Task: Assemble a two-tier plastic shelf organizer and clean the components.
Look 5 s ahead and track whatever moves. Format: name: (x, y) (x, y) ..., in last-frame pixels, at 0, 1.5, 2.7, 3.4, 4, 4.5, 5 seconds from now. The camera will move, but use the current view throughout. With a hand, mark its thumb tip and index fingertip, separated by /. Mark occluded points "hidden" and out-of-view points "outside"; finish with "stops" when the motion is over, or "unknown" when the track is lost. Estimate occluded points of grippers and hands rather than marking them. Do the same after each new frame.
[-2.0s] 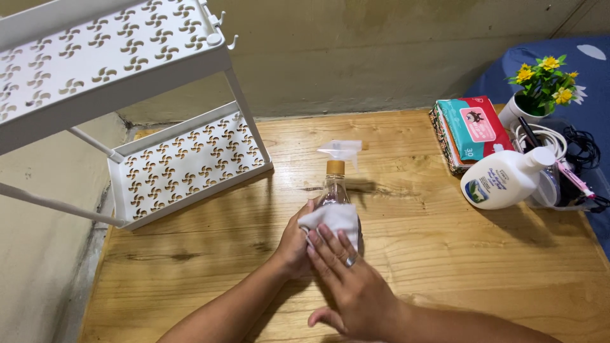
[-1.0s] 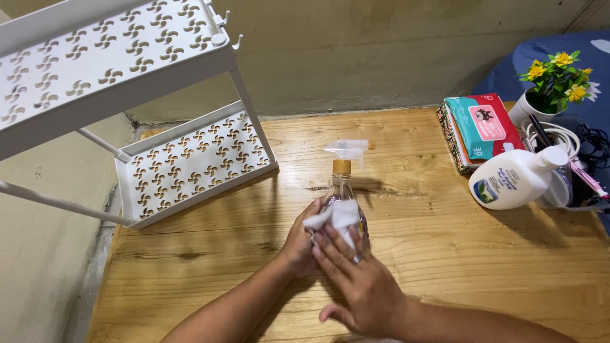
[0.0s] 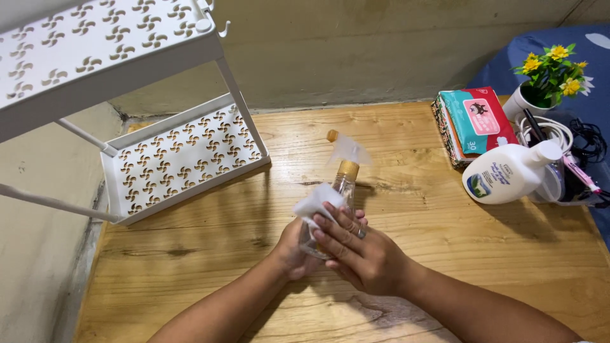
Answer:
clear spray bottle with orange label: (340, 197) (335, 189) (306, 194) (338, 225) (342, 221) stops
white wet wipe: (319, 204) (312, 212) (306, 223) (359, 163) (374, 161) (371, 163) (366, 157)
left hand: (327, 210)/(351, 210) (304, 201)/(340, 202) (286, 185)/(327, 186) (327, 214)/(350, 203) (326, 216)/(351, 204) (332, 222)/(352, 211) (332, 222)/(351, 211)
right hand: (328, 261)/(317, 228) (312, 298)/(307, 230) (311, 298)/(306, 241) (331, 248)/(348, 170) (355, 226)/(373, 167) (358, 230)/(371, 169) (348, 228)/(361, 165)

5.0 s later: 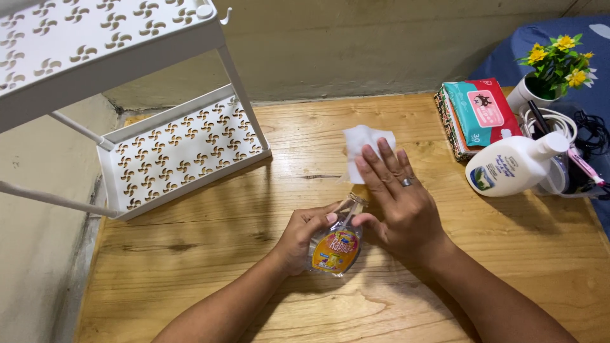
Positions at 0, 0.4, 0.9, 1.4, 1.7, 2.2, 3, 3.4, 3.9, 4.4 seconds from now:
clear spray bottle with orange label: (344, 219) (345, 222) (344, 221) (348, 224) (344, 217) (348, 222) (339, 233) (330, 238) (328, 232) (322, 210)
white wet wipe: (367, 150) (367, 167) (364, 168) (352, 165) (377, 180) (352, 165) (352, 183) (343, 194) (335, 190) (328, 189)
left hand: (332, 215)/(351, 205) (332, 220)/(348, 208) (329, 221)/(352, 209) (335, 222)/(356, 214) (327, 216)/(350, 206) (333, 220)/(355, 211) (325, 215)/(335, 226) (323, 218)/(338, 224) (314, 205)/(340, 210) (304, 192)/(331, 191)
right hand: (348, 221)/(362, 158) (378, 184)/(380, 161) (375, 173)/(374, 156) (361, 166)/(359, 152) (382, 176)/(381, 162) (364, 166)/(362, 153) (343, 225)/(343, 188) (336, 237)/(338, 205) (331, 244)/(334, 199) (326, 248)/(331, 197)

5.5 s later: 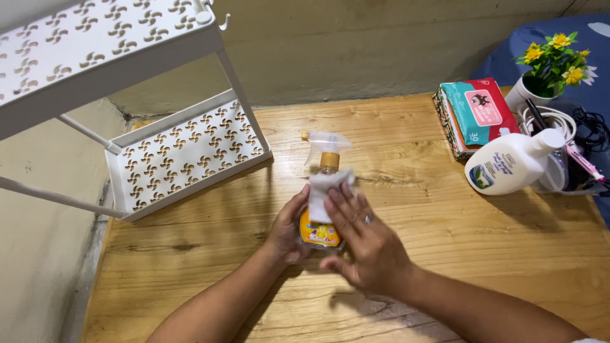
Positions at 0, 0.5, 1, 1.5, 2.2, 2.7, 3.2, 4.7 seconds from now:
clear spray bottle with orange label: (322, 208) (317, 201) (314, 196) (313, 194) (314, 174) (317, 179) (324, 179) (328, 188)
white wet wipe: (328, 192) (328, 193) (325, 194) (333, 184) (300, 214) (296, 220) (301, 212) (300, 227)
left hand: (303, 187)/(335, 187) (301, 188)/(331, 188) (297, 183)/(331, 184) (293, 180)/(329, 182) (286, 183)/(345, 193) (299, 187)/(335, 177) (297, 201)/(355, 193) (292, 193)/(349, 188)
right hand: (318, 268)/(328, 203) (320, 266)/(327, 205) (321, 266)/(326, 207) (337, 241)/(340, 194) (318, 263)/(312, 216) (318, 287)/(306, 228) (321, 287)/(313, 217) (310, 315)/(310, 236)

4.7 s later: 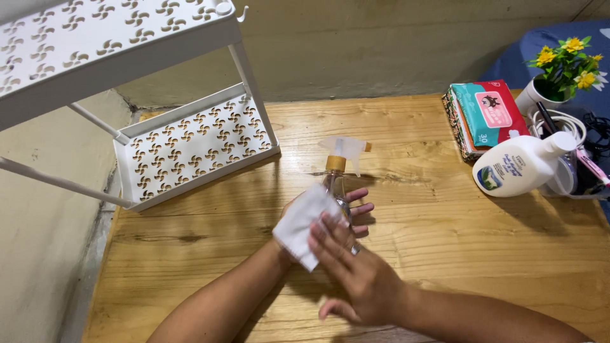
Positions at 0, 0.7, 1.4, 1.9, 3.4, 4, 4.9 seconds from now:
clear spray bottle with orange label: (335, 186) (335, 234) (333, 220) (278, 203) (125, 128) (129, 140) (129, 140)
white wet wipe: (307, 224) (330, 188) (332, 195) (350, 186) (353, 184) (346, 188) (372, 183)
left hand: (298, 190)/(356, 186) (319, 202)/(351, 199) (317, 206)/(345, 207) (284, 218)/(293, 182) (145, 115)/(110, 135) (183, 137)/(91, 148) (322, 219)/(301, 177)
right hand: (315, 312)/(316, 233) (335, 266)/(338, 194) (355, 227)/(347, 208) (366, 208)/(363, 198) (369, 203)/(368, 194) (364, 208)/(361, 199) (507, 153)/(540, 134)

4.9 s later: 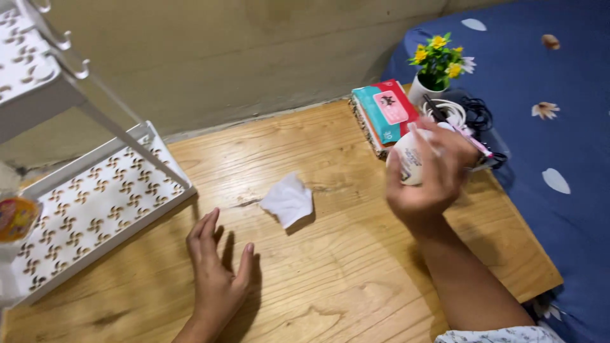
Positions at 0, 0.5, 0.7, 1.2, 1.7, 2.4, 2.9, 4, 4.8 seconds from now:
white wet wipe: (288, 200) (288, 200) (288, 200) (288, 200) (287, 199) (299, 175) (260, 216) (273, 214) (256, 253)
white lotion bottle: (410, 157) (411, 158) (402, 159) (310, 246) (263, 240) (275, 212) (259, 211) (277, 220) (276, 218)
left hand: (249, 245)/(216, 209) (247, 243)/(220, 210) (248, 243)/(224, 210) (290, 275)/(287, 231) (260, 254)/(267, 235) (238, 211)/(282, 203) (228, 206)/(264, 194) (244, 213)/(277, 203) (240, 215)/(282, 213)
right hand: (392, 150)/(408, 130) (420, 133)/(440, 117) (414, 131)/(434, 112) (317, 199)/(313, 182) (290, 206)/(285, 189) (309, 189)/(307, 181) (268, 257)/(253, 222) (266, 286)/(257, 216) (255, 324)/(246, 242)

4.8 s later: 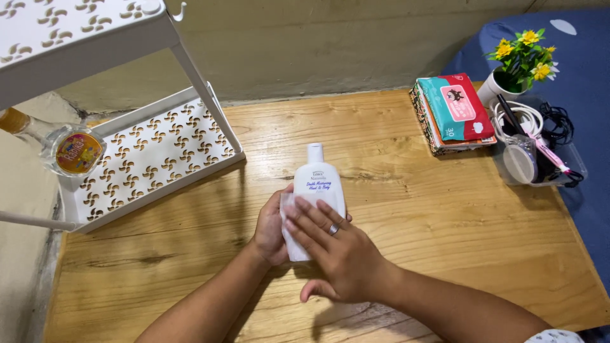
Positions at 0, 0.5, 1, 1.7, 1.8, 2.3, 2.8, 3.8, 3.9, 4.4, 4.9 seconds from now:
white wet wipe: (303, 224) (307, 219) (324, 200) (316, 225) (316, 209) (314, 221) (311, 231) (307, 238) (304, 241) (312, 193) (321, 181)
white lotion bottle: (318, 195) (324, 198) (326, 202) (329, 198) (328, 196) (323, 195) (315, 198) (312, 201) (313, 204) (304, 214) (313, 214)
left hand: (286, 186)/(326, 191) (293, 190)/(330, 194) (295, 190)/(331, 188) (282, 181)/(337, 195) (283, 181)/(334, 190) (284, 175)/(333, 183) (283, 176)/(331, 188) (291, 183)/(326, 196) (295, 187)/(322, 187) (275, 176)/(329, 177) (292, 176)/(334, 178)
right hand: (296, 291)/(294, 212) (299, 291)/(301, 212) (307, 266)/(312, 193) (306, 289)/(304, 215) (310, 275)/(308, 204) (311, 278)/(305, 210) (304, 294)/(303, 219) (321, 264)/(303, 252) (320, 267)/(301, 257) (307, 267)/(313, 191) (314, 252)/(317, 181)

